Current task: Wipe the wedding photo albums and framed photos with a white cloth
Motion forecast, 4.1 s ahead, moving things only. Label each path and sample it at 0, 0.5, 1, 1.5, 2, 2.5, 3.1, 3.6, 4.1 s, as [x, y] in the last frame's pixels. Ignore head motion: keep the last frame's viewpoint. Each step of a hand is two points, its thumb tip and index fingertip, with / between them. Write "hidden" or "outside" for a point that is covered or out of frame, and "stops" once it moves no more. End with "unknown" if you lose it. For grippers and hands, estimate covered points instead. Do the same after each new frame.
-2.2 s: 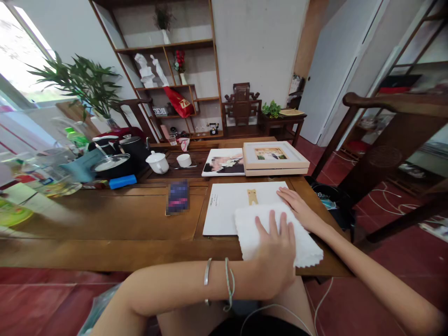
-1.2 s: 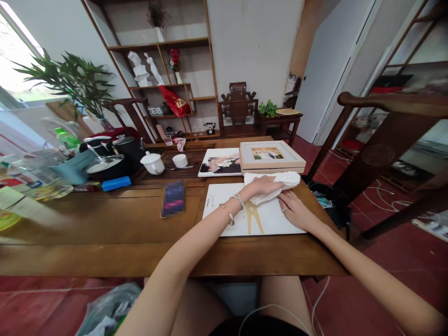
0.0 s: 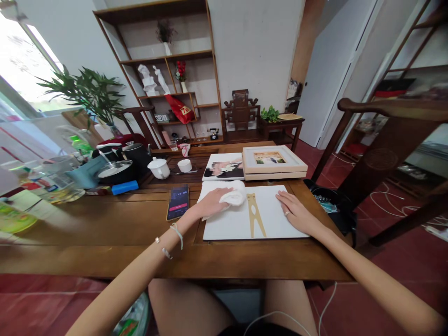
white cloth: [222, 195] [222, 223] [224, 195] [223, 226] [227, 192] [225, 216] [225, 203] [225, 213] [225, 225]
left hand: [228, 204]/[233, 189] [230, 242]/[242, 217] [230, 206]/[241, 188] [224, 248]/[249, 221] [234, 202]/[244, 186] [228, 233]/[247, 210] [243, 221]/[245, 196] [245, 232]/[249, 210] [247, 248]/[250, 220]

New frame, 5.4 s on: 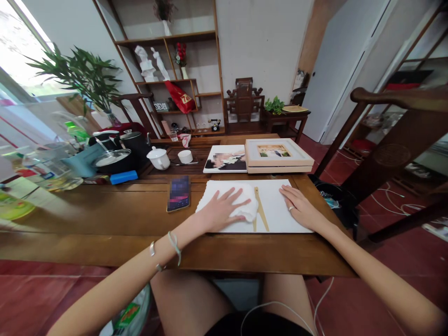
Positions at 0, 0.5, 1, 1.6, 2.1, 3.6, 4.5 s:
white cloth: [227, 202] [240, 190] [245, 216] [250, 184] [263, 221] [259, 194] [273, 183]
left hand: [245, 218]/[251, 200] [261, 202]/[261, 186] [268, 239]/[270, 216] [274, 193]/[270, 182] [292, 250]/[290, 223] [283, 198]/[274, 190] [287, 175]/[277, 185]

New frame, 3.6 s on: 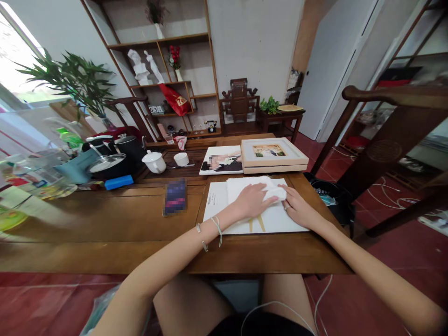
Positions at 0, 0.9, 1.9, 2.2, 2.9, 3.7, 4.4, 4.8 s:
white cloth: [255, 194] [269, 182] [222, 185] [221, 185] [223, 199] [220, 229] [223, 195] [220, 239]
left hand: [279, 197]/[270, 190] [282, 174]/[273, 184] [239, 190]/[237, 179] [235, 193]/[236, 179] [236, 219]/[241, 195] [217, 250]/[244, 224] [227, 208]/[241, 190] [217, 269]/[246, 230]

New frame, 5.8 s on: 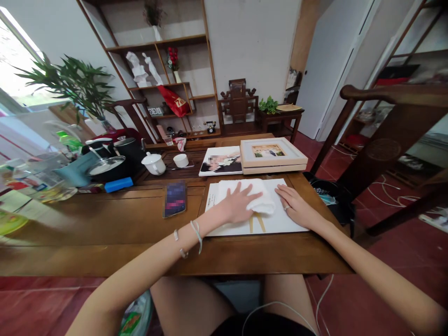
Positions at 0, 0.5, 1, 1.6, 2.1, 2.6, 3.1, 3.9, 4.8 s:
white cloth: [244, 200] [247, 211] [256, 194] [263, 217] [270, 184] [278, 253] [175, 239] [119, 239] [119, 239]
dark bridal photo panel with white back and gold stand: [252, 206] [252, 206] [252, 206] [252, 206] [252, 206] [252, 206] [252, 206] [252, 207] [245, 198]
left hand: [253, 212]/[262, 195] [254, 231]/[266, 205] [263, 212]/[273, 193] [280, 246]/[280, 214] [282, 186]/[279, 182] [283, 286]/[305, 255] [172, 263]/[204, 224] [201, 224]/[194, 210] [197, 202]/[195, 195]
right hand: [281, 199]/[272, 190] [281, 199]/[272, 190] [281, 201]/[272, 191] [281, 200]/[272, 190] [291, 195]/[287, 199] [296, 189]/[293, 190] [267, 223]/[258, 204] [255, 236]/[241, 213] [256, 230]/[243, 207]

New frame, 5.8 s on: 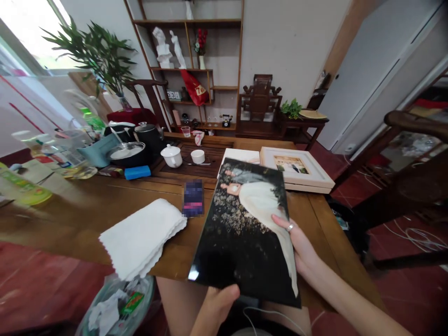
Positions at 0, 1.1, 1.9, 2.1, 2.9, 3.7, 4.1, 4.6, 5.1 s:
dark bridal photo panel with white back and gold stand: [246, 229] hidden [223, 224] [226, 199] [230, 185] [236, 181] [236, 181] [238, 181] [242, 180]
right hand: [270, 216]/[267, 213] [236, 180]/[235, 169] [239, 164]/[232, 157] [240, 166]/[232, 158] [241, 178]/[232, 172] [239, 175]/[232, 169] [240, 176]/[232, 168] [247, 176]/[235, 167] [328, 171]/[328, 167]

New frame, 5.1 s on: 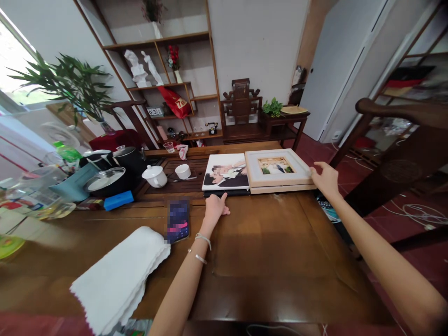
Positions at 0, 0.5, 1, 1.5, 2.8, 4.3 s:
white cloth: [121, 277] [121, 277] [121, 277] [121, 277] [121, 277] [279, 244]
wooden framed wedding photo with golden background: [278, 166] [277, 166] [277, 170] [278, 168] [262, 245] [279, 294]
left hand: [229, 194]/[229, 205] [258, 176]/[249, 178] unknown
right hand: [311, 168]/[311, 163] [304, 172]/[305, 176] [304, 172]/[305, 169] [307, 172]/[308, 173] [310, 265]/[306, 262] [301, 249]/[304, 237]

